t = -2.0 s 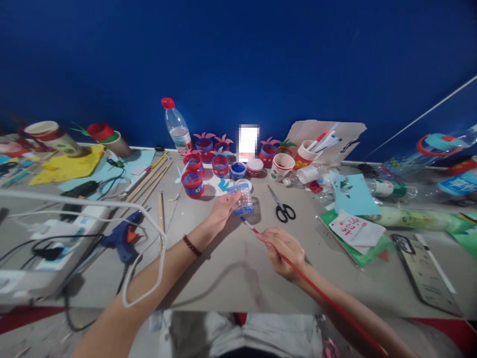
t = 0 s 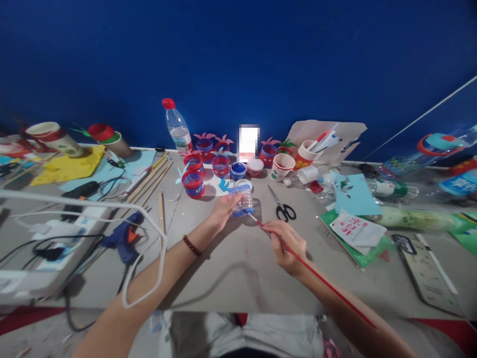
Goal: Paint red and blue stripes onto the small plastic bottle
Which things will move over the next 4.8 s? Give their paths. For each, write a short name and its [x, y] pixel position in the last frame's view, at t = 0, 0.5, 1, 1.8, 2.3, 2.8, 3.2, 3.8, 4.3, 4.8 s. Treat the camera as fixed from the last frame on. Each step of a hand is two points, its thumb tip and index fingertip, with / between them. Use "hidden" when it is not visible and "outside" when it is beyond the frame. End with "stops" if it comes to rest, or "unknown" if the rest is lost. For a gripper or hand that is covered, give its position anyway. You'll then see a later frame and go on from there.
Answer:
small clear cut plastic bottle with blue stripes: [241, 201] [242, 200] [242, 201] [243, 201] [244, 201] [242, 199] [242, 200] [243, 200] [241, 199] [229, 191]
long red paintbrush: [311, 270] [319, 275] [309, 282] [316, 283] [308, 271] [311, 260] [310, 270] [306, 268] [326, 271] [316, 276]
left hand: [244, 192]/[247, 196] [244, 192]/[246, 196] [244, 192]/[246, 196] [245, 193]/[247, 196] [246, 194]/[247, 198] [244, 192]/[246, 196] [244, 191]/[247, 196] [245, 192]/[247, 198] [242, 191]/[245, 194] [220, 178]/[237, 186]
right hand: [274, 234]/[262, 232] [279, 235]/[267, 234] [273, 237]/[261, 235] [271, 241]/[259, 236] [263, 239]/[257, 234] [267, 230]/[259, 227] [269, 233]/[260, 227] [267, 235]/[258, 229] [276, 230]/[266, 230] [284, 237]/[269, 227]

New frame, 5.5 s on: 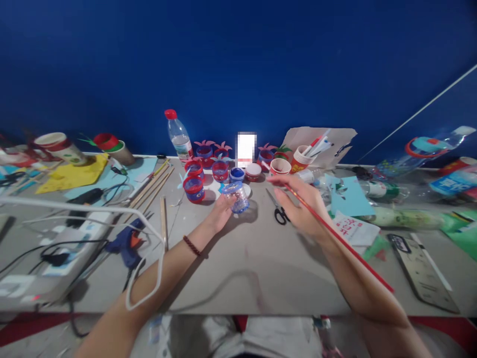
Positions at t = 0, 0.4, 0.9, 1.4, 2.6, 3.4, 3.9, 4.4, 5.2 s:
small clear cut plastic bottle with blue stripes: [237, 198] [241, 204] [243, 207] [243, 206] [233, 196] stops
long red paintbrush: [320, 221] [290, 196] [279, 203] [278, 203] [308, 195] [324, 191] [307, 203] [314, 204] [313, 212]
left hand: [236, 197]/[239, 189] [239, 201]/[243, 194] [242, 203]/[247, 197] [241, 201]/[249, 199] [223, 187]/[237, 193] stops
right hand: [277, 194]/[267, 185] [253, 187]/[249, 179] [247, 205]/[246, 191] [246, 202]/[248, 191] [268, 175]/[260, 174] [265, 198]/[255, 197] [255, 200]/[246, 204] [260, 196]/[252, 200] [259, 198]/[251, 201]

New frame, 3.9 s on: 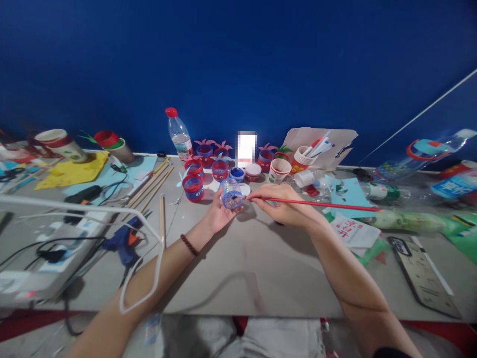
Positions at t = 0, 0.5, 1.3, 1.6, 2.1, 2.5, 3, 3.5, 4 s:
small clear cut plastic bottle with blue stripes: [231, 195] [231, 194] [231, 195] [231, 195] [231, 195] [232, 195] [241, 200] [245, 206] [245, 206]
long red paintbrush: [307, 203] [314, 204] [313, 213] [308, 216] [306, 210] [303, 212] [345, 184] [319, 188] [333, 183]
left hand: [223, 185]/[235, 191] [223, 186]/[234, 190] [222, 186]/[235, 191] [222, 187]/[234, 191] [222, 185]/[235, 190] [224, 186]/[234, 190] [238, 196]/[243, 195] [248, 207]/[248, 202] [249, 206]/[248, 203]
right hand: [254, 199]/[245, 203] [260, 196]/[251, 199] [259, 197]/[250, 200] [255, 207]/[244, 208] [261, 205]/[249, 207] [258, 208]/[246, 212] [276, 198]/[270, 205] [267, 197]/[260, 198] [274, 191]/[268, 193]

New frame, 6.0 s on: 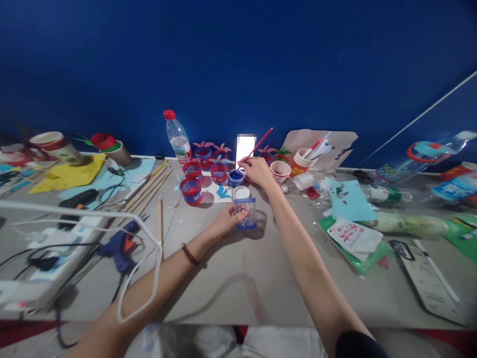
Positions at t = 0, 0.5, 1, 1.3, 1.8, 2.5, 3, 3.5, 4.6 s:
long red paintbrush: [255, 148] [255, 149] [256, 149] [255, 147] [279, 144] [301, 168] [301, 169] [303, 169] [307, 173]
right hand: [240, 163]/[237, 166] [240, 163]/[237, 166] [240, 163]/[237, 166] [241, 165]/[240, 170] [255, 149]/[257, 159] [268, 179]/[268, 181] [265, 180]/[266, 183] [266, 180]/[266, 182] [261, 184]/[262, 186]

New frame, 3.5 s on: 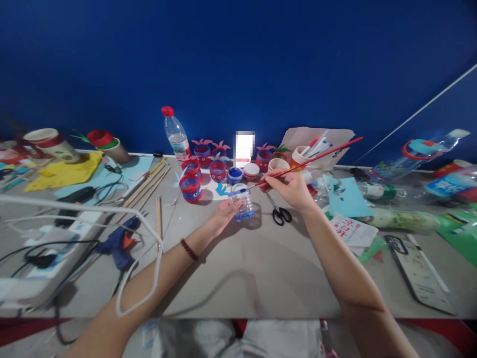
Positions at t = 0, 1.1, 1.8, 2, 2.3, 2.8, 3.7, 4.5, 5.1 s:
long red paintbrush: [301, 165] [305, 169] [308, 168] [305, 170] [307, 171] [309, 170] [320, 166] [307, 176] [301, 180]
right hand: [265, 176]/[265, 178] [260, 180]/[261, 182] [262, 178]/[262, 181] [259, 182]/[258, 186] [262, 181]/[259, 188] [262, 180]/[259, 183] [269, 176]/[265, 179] [261, 185]/[256, 191] [262, 186]/[255, 189]

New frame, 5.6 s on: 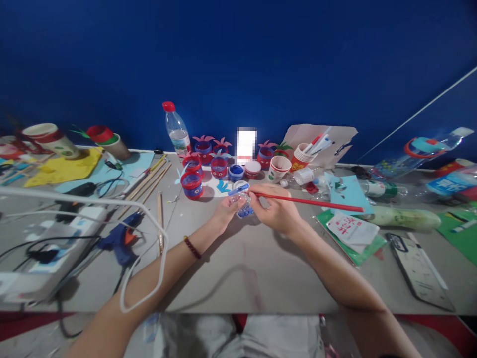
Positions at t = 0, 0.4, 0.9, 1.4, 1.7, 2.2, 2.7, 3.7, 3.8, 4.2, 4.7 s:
long red paintbrush: [297, 201] [294, 197] [297, 194] [295, 186] [301, 196] [307, 186] [308, 177] [301, 197] [296, 198] [302, 190] [298, 183]
right hand: [253, 195]/[246, 196] [251, 194]/[243, 196] [256, 190]/[250, 193] [263, 185]/[259, 190] [256, 190]/[250, 192] [257, 188]/[250, 192] [265, 182]/[260, 187] [250, 195]/[244, 198] [250, 195]/[242, 198] [256, 189]/[249, 193] [265, 184]/[260, 188]

